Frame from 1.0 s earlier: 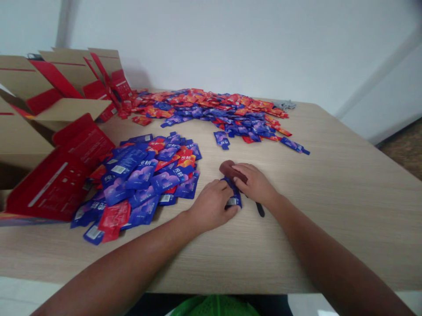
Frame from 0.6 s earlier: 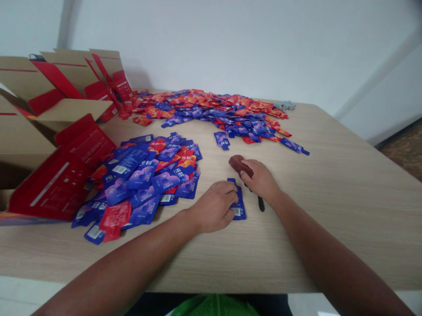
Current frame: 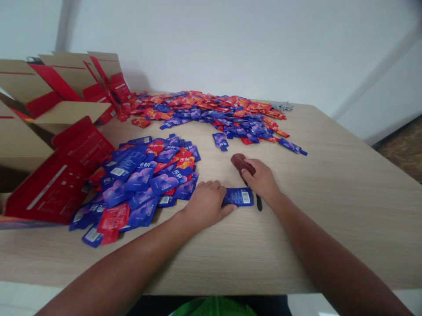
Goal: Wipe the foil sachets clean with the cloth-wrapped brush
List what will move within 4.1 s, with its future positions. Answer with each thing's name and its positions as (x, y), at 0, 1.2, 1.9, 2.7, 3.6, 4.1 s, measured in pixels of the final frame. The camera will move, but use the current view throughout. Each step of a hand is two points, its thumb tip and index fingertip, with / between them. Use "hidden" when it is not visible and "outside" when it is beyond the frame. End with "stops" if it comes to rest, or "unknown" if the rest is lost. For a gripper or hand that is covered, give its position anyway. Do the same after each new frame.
brush wrapped in brown cloth: (245, 168) (232, 179) (243, 167) (239, 171) (230, 178) (239, 170)
purple foil sachet: (237, 197) (231, 194) (230, 185) (229, 184) (232, 194) (230, 184)
left hand: (235, 207)/(224, 198) (231, 200)/(230, 193) (233, 203)/(234, 200) stops
right hand: (244, 170)/(242, 161) (233, 183)/(224, 173) (242, 172)/(237, 160) (239, 175)/(233, 165) (232, 183)/(224, 172) (239, 174)/(235, 164)

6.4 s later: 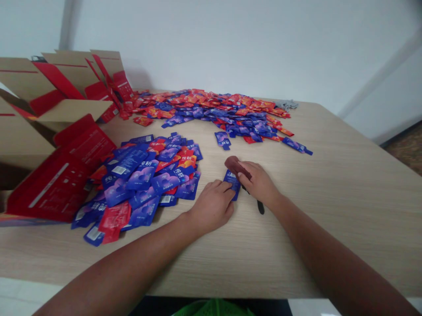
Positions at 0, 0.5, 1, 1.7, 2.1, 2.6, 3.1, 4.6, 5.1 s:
brush wrapped in brown cloth: (240, 169) (240, 168) (234, 174) (236, 170) (233, 177) (241, 169) (232, 178) (232, 177) (242, 168)
purple foil sachet: (233, 183) (233, 183) (234, 188) (233, 185) (235, 192) (233, 183) (234, 193) (234, 193) (233, 183)
right hand: (240, 174)/(234, 164) (242, 173)/(236, 160) (236, 179)/(229, 167) (239, 176)/(233, 164) (235, 181)/(227, 170) (241, 173)/(235, 164) (234, 182)/(225, 172) (234, 181)/(227, 171) (241, 173)/(235, 165)

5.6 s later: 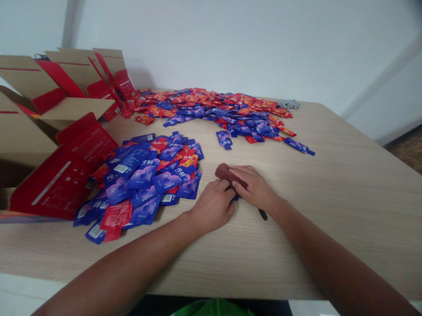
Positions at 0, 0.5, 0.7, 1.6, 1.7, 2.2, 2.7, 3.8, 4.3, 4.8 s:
brush wrapped in brown cloth: (233, 178) (244, 168) (243, 168) (249, 160) (252, 159) (234, 179) (234, 174) (236, 175) (233, 174) (236, 168)
purple foil sachet: (235, 195) (235, 184) (233, 185) (228, 169) (233, 180) (236, 195) (237, 193) (236, 191) (237, 190) (234, 183)
left hand: (233, 204)/(236, 198) (232, 200)/(235, 192) (231, 195)/(229, 182) (225, 189)/(237, 174) (239, 209)/(247, 196) (234, 203)/(239, 198) (235, 203)/(239, 198) (238, 206)/(236, 199) (236, 204)/(239, 195) (234, 203)/(241, 190)
right hand: (236, 182)/(228, 171) (242, 173)/(238, 163) (242, 173)/(238, 163) (251, 165)/(250, 153) (255, 162)/(254, 152) (237, 182)/(229, 170) (236, 179)/(229, 168) (239, 180)/(232, 168) (236, 178)/(228, 167) (239, 174)/(234, 162)

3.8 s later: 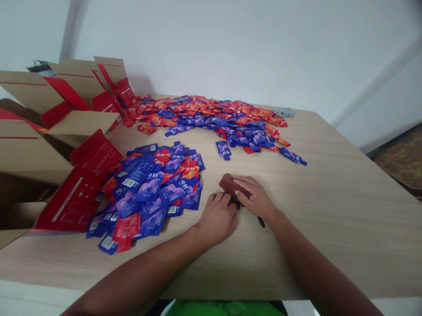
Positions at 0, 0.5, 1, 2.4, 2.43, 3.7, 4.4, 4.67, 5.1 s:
brush wrapped in brown cloth: (235, 188) (233, 185) (236, 180) (232, 186) (232, 185) (235, 179) (232, 185) (233, 185) (238, 178)
purple foil sachet: (235, 202) (236, 200) (234, 194) (231, 199) (231, 199) (233, 193) (233, 200) (232, 198) (233, 193)
left hand: (237, 216)/(235, 209) (236, 214)/(238, 205) (234, 213)/(240, 201) stops
right hand: (238, 192)/(232, 181) (235, 189)/(228, 179) (238, 185)/(234, 174) (236, 191)/(228, 180) (236, 190)/(228, 179) (239, 184)/(233, 174) (238, 190)/(230, 179) (237, 189)/(230, 178) (243, 183)/(238, 172)

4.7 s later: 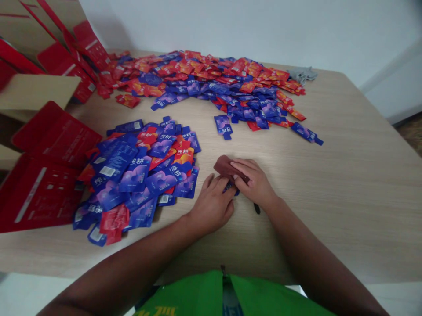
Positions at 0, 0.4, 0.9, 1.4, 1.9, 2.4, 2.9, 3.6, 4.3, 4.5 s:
brush wrapped in brown cloth: (232, 171) (239, 164) (232, 172) (239, 163) (232, 171) (237, 165) (232, 170) (232, 173) (234, 169) (240, 162)
purple foil sachet: (231, 186) (233, 180) (231, 187) (233, 179) (231, 185) (232, 180) (231, 186) (231, 188) (236, 204) (234, 205)
right hand: (237, 176)/(229, 164) (244, 169)/(239, 156) (238, 176)/(229, 165) (244, 168)/(239, 155) (237, 174)/(230, 162) (242, 170)/(236, 157) (239, 175)/(230, 162) (238, 177)/(231, 165) (239, 173)/(234, 161) (244, 168)/(242, 155)

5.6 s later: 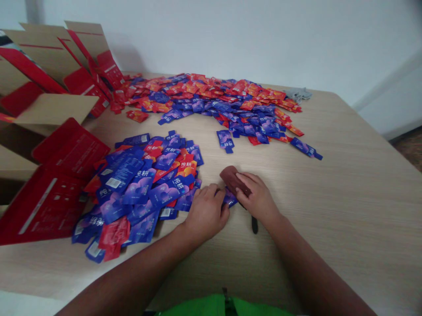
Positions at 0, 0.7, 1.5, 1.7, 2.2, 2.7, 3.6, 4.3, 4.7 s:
brush wrapped in brown cloth: (236, 182) (231, 190) (245, 176) (233, 190) (232, 189) (238, 183) (243, 179) (239, 180) (236, 186)
right hand: (239, 189)/(234, 174) (235, 197)/(229, 183) (248, 182)/(247, 170) (238, 195)/(233, 180) (236, 195)/(231, 179) (241, 190)/(237, 174) (246, 185)/(243, 170) (242, 186)/(239, 172) (239, 192)/(234, 178)

